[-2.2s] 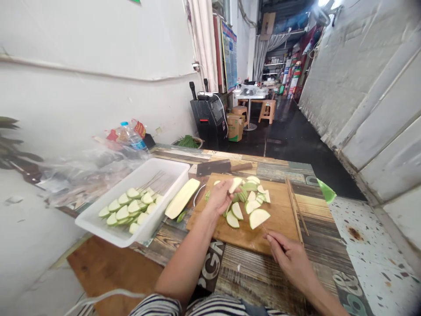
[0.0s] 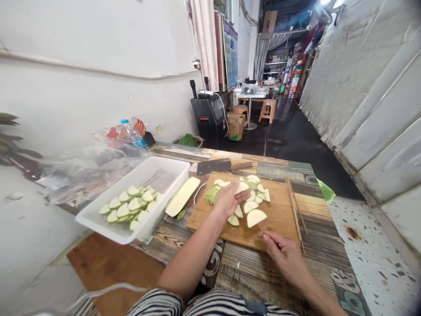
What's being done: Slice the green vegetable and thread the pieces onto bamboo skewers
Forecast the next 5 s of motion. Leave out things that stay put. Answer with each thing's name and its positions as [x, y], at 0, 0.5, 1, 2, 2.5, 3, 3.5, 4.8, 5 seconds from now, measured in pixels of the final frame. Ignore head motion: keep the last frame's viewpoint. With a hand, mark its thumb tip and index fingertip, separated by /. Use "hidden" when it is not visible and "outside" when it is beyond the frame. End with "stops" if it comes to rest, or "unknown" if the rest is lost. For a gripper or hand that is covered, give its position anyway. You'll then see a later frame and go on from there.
bamboo skewer with zucchini slices: [255, 217] [256, 216] [256, 215] [264, 209] [265, 212] [265, 218] [268, 216] [276, 206] [268, 211]
half-moon zucchini slice: [241, 187] [243, 189] [243, 190] [256, 188] [257, 188] [254, 189] [257, 187] [270, 190] [261, 195]
left hand: [239, 182]/[241, 184] [240, 183]/[242, 186] [242, 184]/[243, 185] [257, 193]/[261, 195] [265, 201]/[266, 204] [260, 193]/[263, 197] [257, 190]/[264, 195] [243, 198]/[250, 197] [240, 181]/[243, 174]
right hand: [264, 236]/[256, 236] [265, 235]/[258, 234] [266, 231]/[261, 237] [269, 228]/[263, 229] [267, 229]/[261, 229] [268, 230]/[262, 232] [269, 229]/[262, 230] [279, 225]/[272, 227] [274, 231]/[267, 232]

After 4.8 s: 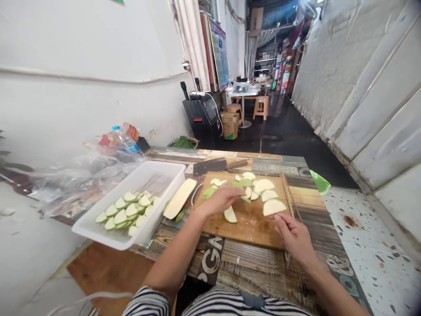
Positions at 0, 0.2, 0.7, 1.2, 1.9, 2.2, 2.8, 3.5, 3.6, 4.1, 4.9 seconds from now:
bamboo skewer with zucchini slices: [271, 200] [264, 205] [254, 212] stops
half-moon zucchini slice: [264, 185] [256, 191] [245, 200] [245, 201] [245, 201] [245, 201] [246, 199] [244, 202] [245, 201] stops
half-moon zucchini slice: hidden [234, 177] [233, 178] [231, 178] [232, 179] [234, 179] [238, 181] [233, 180] [234, 182] [238, 184] [241, 184]
left hand: [238, 195]/[246, 194] [235, 179]/[237, 171] [230, 179]/[231, 179] [228, 178]/[228, 179] [229, 177]/[230, 179] [232, 179]/[233, 178] [235, 179]/[237, 179] [231, 179]/[231, 178] [231, 179]/[232, 178] [235, 181]/[235, 181] [237, 182]/[238, 181]
right hand: [274, 218]/[268, 220] [269, 224]/[263, 226] [262, 231]/[256, 233] [262, 231]/[257, 233] [261, 232]/[256, 235] [261, 230]/[255, 235] [261, 230]/[254, 234] [261, 233]/[256, 238] [261, 233]/[256, 239] [260, 232]/[255, 237] [261, 230]/[258, 234]

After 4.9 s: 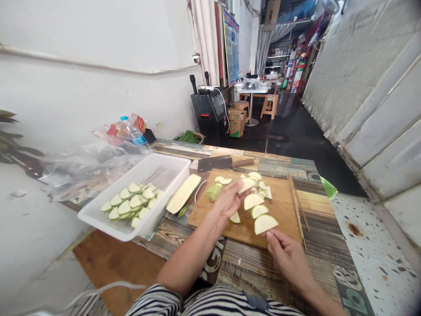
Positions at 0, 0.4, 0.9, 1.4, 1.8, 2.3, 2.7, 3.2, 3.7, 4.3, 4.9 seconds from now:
right hand: [267, 234]/[262, 238] [267, 232]/[261, 236] [266, 235]/[262, 235] [267, 229]/[262, 234] [267, 231]/[262, 232] [268, 231]/[263, 230] [269, 229]/[263, 229] [270, 230]/[264, 230] [269, 234]/[262, 234] stops

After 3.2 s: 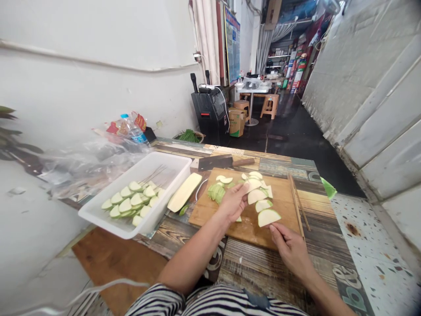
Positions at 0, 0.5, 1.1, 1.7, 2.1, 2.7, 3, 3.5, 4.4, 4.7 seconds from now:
half-moon zucchini slice: [257, 195] [255, 197] [255, 200] [254, 200] stops
half-moon zucchini slice: [252, 184] [250, 184] [248, 182] [247, 183] [238, 179] stops
left hand: [252, 184]/[254, 183] [246, 182]/[247, 182] [246, 183]/[247, 178] [244, 182]/[244, 180] [235, 179]/[234, 178] stops
right hand: [271, 229]/[265, 229] [270, 233]/[263, 233] [269, 232]/[263, 234] [269, 235]/[263, 236] [269, 237]/[262, 240] stops

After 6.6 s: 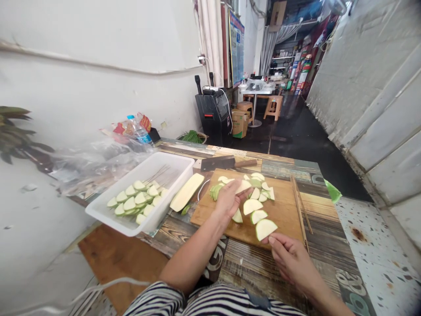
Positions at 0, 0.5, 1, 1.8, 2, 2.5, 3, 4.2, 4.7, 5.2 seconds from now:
bamboo skewer with zucchini slices: [260, 218] [260, 217] [259, 216] [258, 214] [259, 215] [258, 213] [259, 213] hidden [143, 196] [152, 204]
half-moon zucchini slice: [252, 206] [253, 205] [252, 203] [253, 203] [252, 203] [252, 203] [253, 203] hidden [139, 199] [149, 206]
half-moon zucchini slice: [243, 186] [246, 188] [246, 189] [247, 190] [247, 190] [247, 190] [248, 191] hidden [129, 207] [140, 215]
left hand: [242, 180]/[243, 181] [245, 182]/[245, 184] [245, 183]/[246, 185] [245, 184]/[246, 185] [246, 184]/[247, 186] [245, 184]/[247, 186] [248, 185]/[250, 187] [260, 201]/[257, 199] unknown

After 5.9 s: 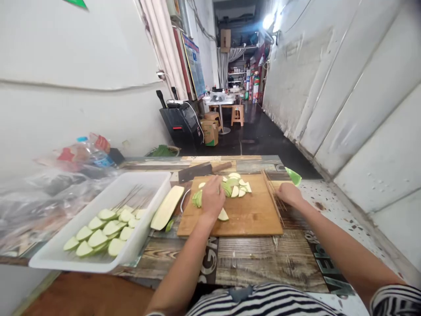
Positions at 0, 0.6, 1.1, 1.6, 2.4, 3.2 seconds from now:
thin bamboo skewer: hidden [277, 197] [281, 187] [258, 216] [263, 206] [257, 212]
half-moon zucchini slice: [223, 214] [223, 214] [223, 214] [225, 210] [245, 188] [233, 186]
left hand: [222, 186]/[227, 179] [245, 196]/[248, 189] [259, 208]/[262, 207] [233, 213]/[222, 203] [245, 188]/[245, 185] [231, 185]/[234, 184]
right hand: [277, 191]/[279, 187] [274, 190]/[277, 190] [280, 193]/[282, 195] [258, 221]/[257, 221] [264, 210]/[258, 205] [260, 217]/[253, 213]

